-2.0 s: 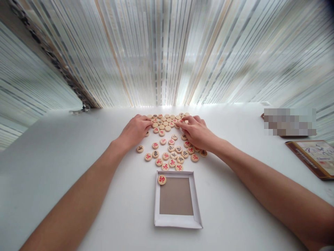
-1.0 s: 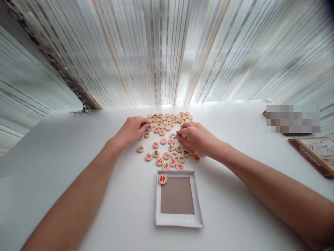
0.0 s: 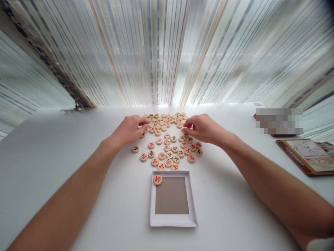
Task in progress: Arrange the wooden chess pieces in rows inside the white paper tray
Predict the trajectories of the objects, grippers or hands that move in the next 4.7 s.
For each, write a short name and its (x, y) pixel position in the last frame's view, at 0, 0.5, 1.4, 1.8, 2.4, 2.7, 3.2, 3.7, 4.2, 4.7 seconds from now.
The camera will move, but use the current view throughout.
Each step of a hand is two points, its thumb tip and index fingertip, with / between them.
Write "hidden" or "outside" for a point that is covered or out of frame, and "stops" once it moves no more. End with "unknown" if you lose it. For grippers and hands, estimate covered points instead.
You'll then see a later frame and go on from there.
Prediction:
wooden chess piece with red character: hidden hidden (193, 131) (193, 131) (193, 131) (193, 131) (193, 131) (193, 131) (193, 131) (187, 125)
left hand: (147, 126)/(149, 128) (151, 126)/(153, 128) (160, 132)/(166, 135) (167, 132)/(164, 135) (163, 128)/(161, 131) (159, 129)/(162, 127) (156, 126)/(159, 125) (153, 123)/(156, 123) (156, 124)/(158, 124) (160, 128)/(160, 129)
right hand: (185, 130)/(186, 132) (180, 131)/(183, 137) (202, 139)/(199, 138) (203, 136)/(203, 141) (201, 131)/(195, 127) (199, 135)/(196, 133) (202, 130)/(199, 131) (194, 129)/(195, 131) (195, 124)/(197, 126) (189, 133)/(186, 134)

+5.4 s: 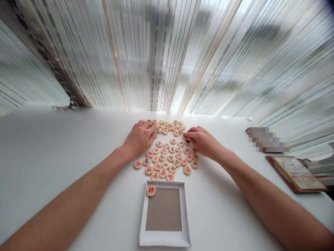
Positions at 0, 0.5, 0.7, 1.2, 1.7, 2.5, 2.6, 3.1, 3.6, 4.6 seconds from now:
left hand: (156, 133)/(159, 131) (161, 136)/(161, 138) (161, 135)/(162, 136) (156, 131)/(158, 132) (146, 123)/(148, 122) (155, 135)/(152, 141) (155, 133)/(152, 139) (152, 130)/(153, 132) (159, 127)/(161, 128) (158, 125)/(160, 127)
right hand: (187, 137)/(181, 139) (182, 144)/(181, 147) (182, 142)/(181, 144) (189, 135)/(188, 138) (182, 129)/(180, 129) (185, 125)/(185, 129) (185, 125)/(184, 129) (182, 127)/(177, 125) (184, 124)/(182, 126) (182, 127)/(179, 126)

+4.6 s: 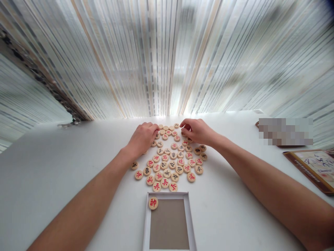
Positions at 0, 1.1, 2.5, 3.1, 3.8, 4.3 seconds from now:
left hand: (157, 130)/(160, 132) (161, 137)/(161, 137) (141, 124)/(143, 123) (145, 140)/(142, 133) (137, 133)/(137, 134) (144, 131)/(145, 131)
right hand: (183, 129)/(180, 129) (179, 134)/(176, 136) (163, 130)/(164, 129) (162, 126)/(160, 124) (160, 127)/(160, 130) (162, 124)/(164, 127)

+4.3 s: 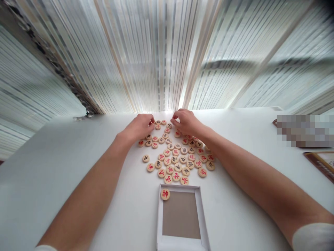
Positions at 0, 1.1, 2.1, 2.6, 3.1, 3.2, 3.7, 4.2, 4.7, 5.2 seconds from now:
left hand: (154, 125)/(154, 126) (154, 120)/(155, 122) (160, 142)/(158, 149) (162, 187)/(168, 188) (160, 188)/(167, 189) (160, 188)/(167, 189) (160, 188)/(166, 189) (158, 185)/(164, 182) (150, 174)/(153, 176) (151, 174)/(155, 177)
right hand: (172, 119)/(173, 122) (182, 107)/(182, 110) (190, 175)/(191, 178) (168, 200)/(167, 197) (168, 199)/(166, 199) (169, 199)/(166, 198) (170, 199)/(167, 199) (169, 201)/(167, 201) (203, 131)/(203, 126) (193, 127)/(198, 126)

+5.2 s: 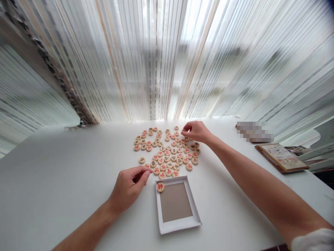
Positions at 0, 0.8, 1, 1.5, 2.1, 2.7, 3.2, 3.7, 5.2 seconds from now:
wooden chess piece with black general character: (183, 132) (174, 169) (175, 172) (174, 175) (174, 173) (177, 175) (177, 177) (178, 177) (175, 174)
left hand: (149, 171)/(152, 175) (178, 172)/(176, 166) (176, 174)/(175, 169) (179, 176)/(177, 176) (175, 175)/(175, 168) (177, 182)/(178, 170) (179, 183)/(181, 172) (179, 184)/(180, 172) (175, 178)/(174, 167)
right hand: (180, 132)/(184, 131) (176, 172)/(171, 165) (177, 172)/(173, 165) (174, 179)/(176, 174) (175, 175)/(171, 165) (173, 188)/(174, 173) (175, 175)/(177, 176) (174, 187)/(176, 176) (177, 176)/(173, 167)

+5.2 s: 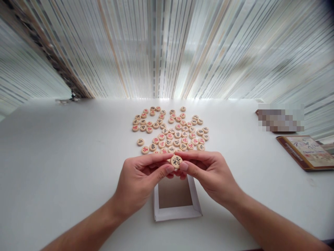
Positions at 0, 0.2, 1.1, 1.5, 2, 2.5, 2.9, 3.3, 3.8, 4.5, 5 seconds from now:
wooden chess piece with black general character: (176, 162) (175, 160) (176, 162) (177, 163) (180, 166) (178, 166) (181, 168) (179, 169) (177, 166) (176, 168) (162, 174)
left hand: (176, 167)/(176, 154) (176, 163)/(177, 153) (176, 165)/(179, 155) (177, 167)/(178, 155) (179, 173)/(184, 159) (179, 174)/(183, 159) (179, 175)/(184, 161) (180, 179)/(185, 163) (177, 173)/(179, 160) (168, 167)/(174, 168) (158, 150)/(159, 149)
right hand: (178, 165)/(174, 154) (179, 165)/(174, 152) (176, 172)/(175, 158) (177, 165)/(176, 169) (172, 180)/(176, 167) (179, 164)/(174, 167) (174, 182)/(177, 171) (175, 176)/(179, 176) (180, 168)/(172, 168) (172, 181)/(173, 164) (166, 178)/(162, 173)

